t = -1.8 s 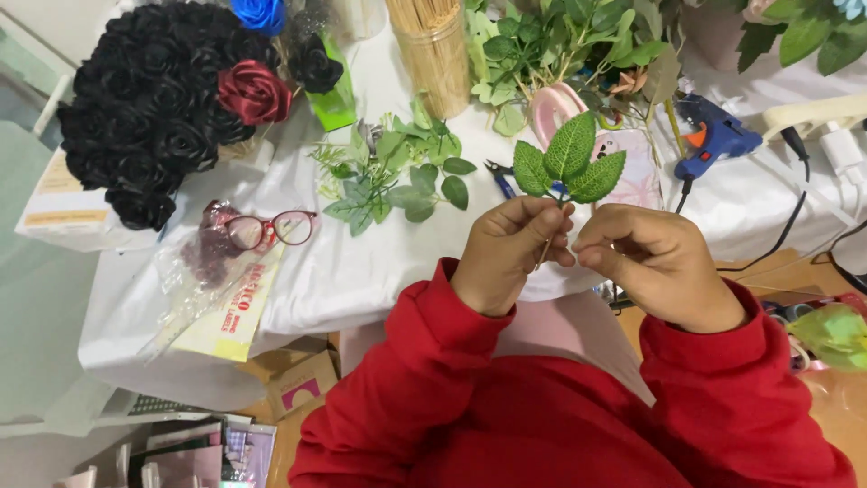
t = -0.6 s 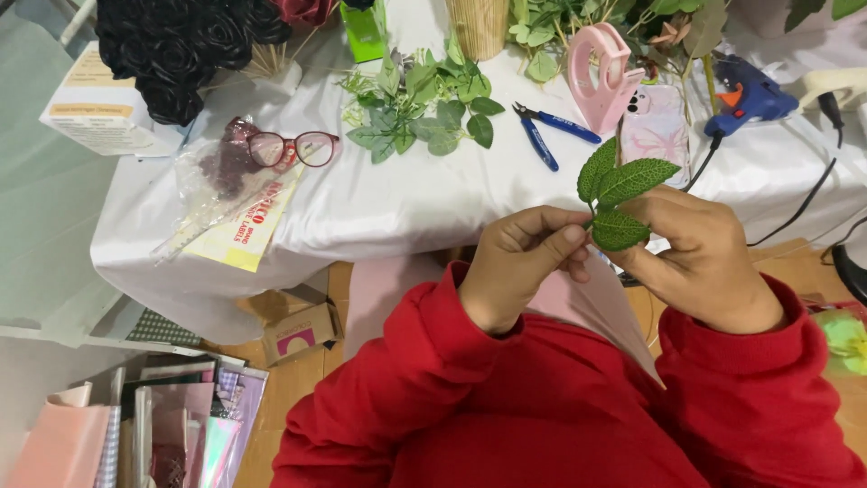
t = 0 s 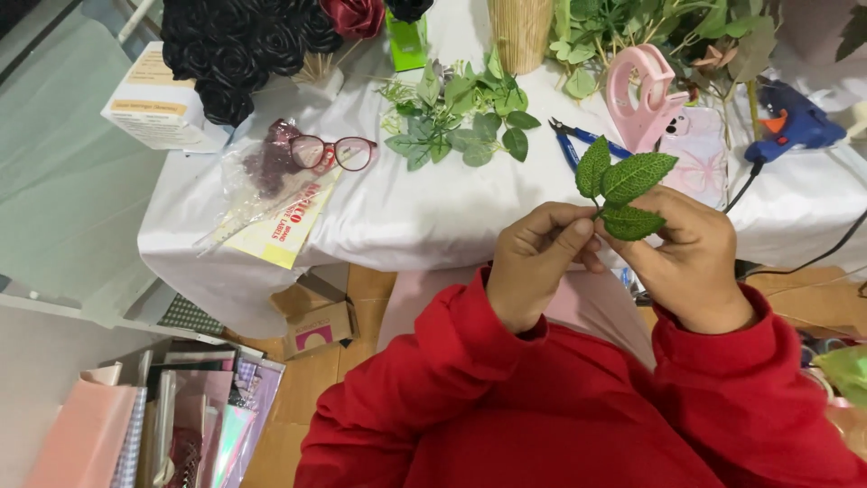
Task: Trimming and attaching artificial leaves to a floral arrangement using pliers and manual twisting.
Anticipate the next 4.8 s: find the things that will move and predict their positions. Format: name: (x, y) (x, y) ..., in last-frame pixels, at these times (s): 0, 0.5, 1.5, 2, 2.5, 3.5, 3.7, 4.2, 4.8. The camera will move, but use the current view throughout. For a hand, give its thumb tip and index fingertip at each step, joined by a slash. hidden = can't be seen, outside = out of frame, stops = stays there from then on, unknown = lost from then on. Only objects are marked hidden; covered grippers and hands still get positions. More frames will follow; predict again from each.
green three-leaf sprig on a thin stick: (616, 190) (601, 171) (575, 160) (574, 159) (547, 159) (568, 168) (567, 163) (560, 156) (567, 160)
left hand: (586, 228)/(596, 215) (574, 218)/(578, 205) (552, 192)/(559, 191) (543, 173)/(551, 178) (524, 174)/(528, 184) (537, 182)/(538, 186) (534, 181)/(536, 188) (535, 182)/(536, 186) (540, 188)/(536, 196)
right hand: (607, 219)/(616, 222) (594, 208)/(608, 216) (567, 191)/(582, 199) (564, 181)/(578, 175) (538, 187)/(535, 172) (541, 191)/(546, 181) (540, 191)/(548, 173) (545, 193)/(557, 169) (552, 194)/(556, 184)

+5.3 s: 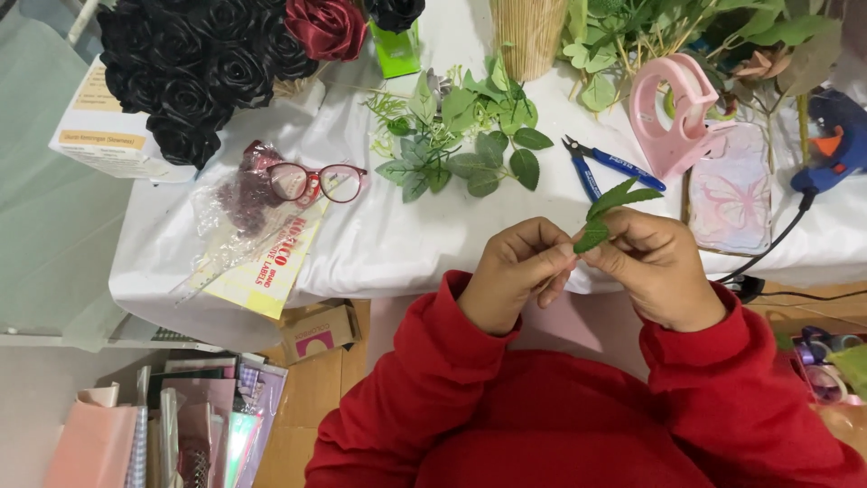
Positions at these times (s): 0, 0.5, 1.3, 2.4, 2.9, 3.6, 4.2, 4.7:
green three-leaf sprig on a thin stick: (603, 217) (600, 213) (608, 206) (653, 244) (640, 234) (640, 225) (627, 201) (623, 216)
left hand: (573, 252)/(565, 263) (571, 243)/(575, 250) (576, 244)/(573, 258) (600, 265)/(594, 279) (589, 251)/(590, 253) (595, 262)/(595, 276) (581, 238)/(578, 233) (578, 246)/(578, 259)
right hand: (586, 251)/(586, 246) (582, 236)/(590, 235) (593, 249)/(596, 246) (613, 268)/(611, 258) (603, 254)/(602, 244) (611, 258)/(609, 262) (597, 237)/(596, 224) (597, 254)/(598, 232)

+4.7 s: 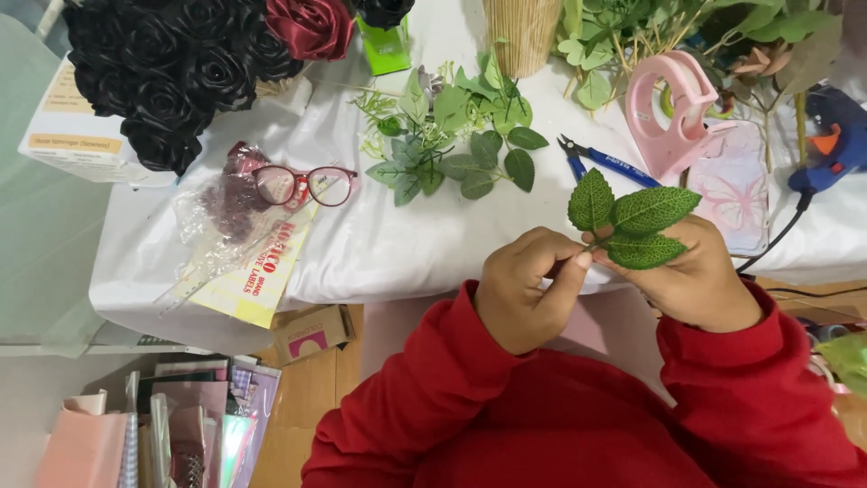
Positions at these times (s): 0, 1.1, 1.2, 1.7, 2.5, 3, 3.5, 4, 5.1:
green three-leaf sprig on a thin stick: (626, 224) (618, 222) (618, 220) (624, 215) (634, 210) (642, 223) (633, 217) (617, 199) (637, 198)
left hand: (580, 255)/(580, 269) (584, 261)/(588, 273) (585, 262)/(589, 273) (592, 260)/(595, 275) (572, 253)/(584, 254) (580, 257)/(594, 274) (576, 257)/(575, 257) (577, 260)/(584, 265) (601, 265)/(603, 258)
right hand: (598, 261)/(599, 238) (603, 256)/(600, 255) (604, 258)/(604, 247) (604, 252)/(604, 252) (604, 251)/(612, 234) (600, 254)/(606, 240) (592, 244)/(596, 236) (598, 247)/(598, 238) (603, 240)/(653, 178)

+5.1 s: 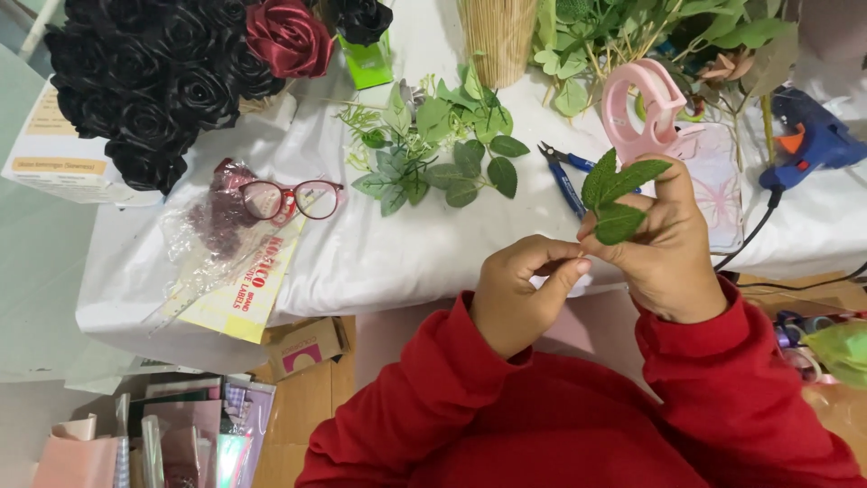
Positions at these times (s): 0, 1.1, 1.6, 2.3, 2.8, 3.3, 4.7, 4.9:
green three-leaf sprig on a thin stick: (614, 199) (665, 118) (742, 44) (749, 47) (747, 52) (747, 48) (752, 52) (748, 30)
left hand: (583, 265)/(585, 259) (638, 187)/(642, 180) (660, 68)/(658, 65) (663, 66)/(660, 73) (661, 63)/(662, 73) (643, 69)/(660, 69) (657, 78)/(663, 76) (663, 67)/(666, 67)
right hand: (583, 241)/(628, 179) (651, 203)/(672, 157) (673, 112)/(670, 135) (693, 126)/(692, 143) (690, 121)/(691, 138) (740, 129)/(744, 140) (634, 194)/(647, 217) (693, 185)/(706, 219)

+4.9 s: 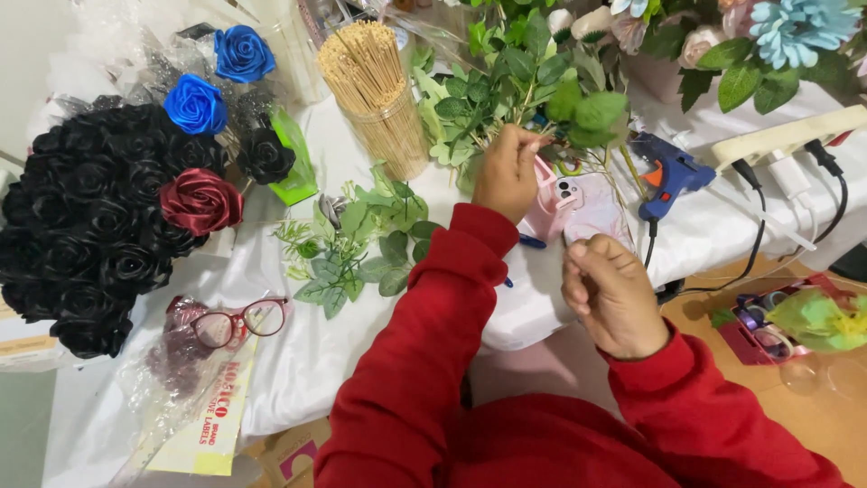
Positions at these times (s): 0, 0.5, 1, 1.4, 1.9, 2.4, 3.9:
green three-leaf sprig on a thin stick: (583, 113) (516, 200) (418, 286) (403, 317) (391, 323) (410, 308) (496, 298)
left hand: (530, 149)/(533, 148) (531, 257)/(526, 258) (459, 339)/(456, 342) (441, 369)/(438, 372) (436, 367)/(432, 374) (446, 366)/(443, 367) (477, 381)/(477, 364)
right hand: (572, 247)/(590, 274) (586, 272)/(609, 298) (515, 329)/(543, 352) (494, 331)/(515, 347) (518, 295)/(476, 297) (497, 349)/(492, 332) (488, 343)/(484, 328)

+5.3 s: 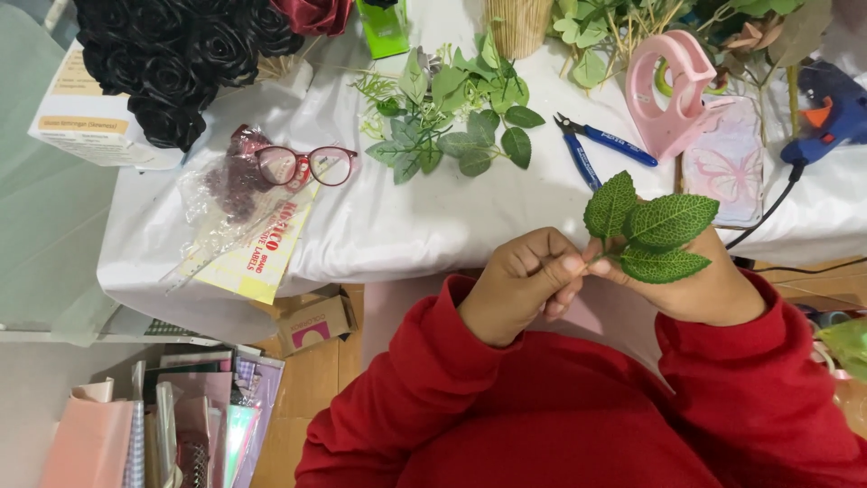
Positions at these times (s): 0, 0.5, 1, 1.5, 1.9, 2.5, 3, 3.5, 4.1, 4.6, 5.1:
green three-leaf sprig on a thin stick: (641, 230) (639, 224) (625, 205) (652, 205) (620, 201) (641, 207) (640, 200) (646, 217) (622, 199) (614, 194) (629, 194)
left hand: (579, 260)/(574, 275) (567, 257)/(573, 258) (566, 249)/(579, 256) (580, 244)/(574, 236) (568, 240)/(572, 245) (583, 253)/(592, 262) (589, 254)/(600, 263) (594, 262)/(606, 279) (578, 244)/(579, 251) (579, 245)/(586, 259) (588, 251)/(583, 238)
right hand: (593, 264)/(590, 251) (588, 250)/(587, 242) (594, 245)/(608, 246) (607, 230)/(603, 222) (594, 238)/(593, 236) (607, 249)/(598, 229) (608, 250)/(602, 247) (594, 253)/(603, 247) (600, 248)/(591, 236) (597, 245)/(594, 237) (600, 240)/(596, 239)

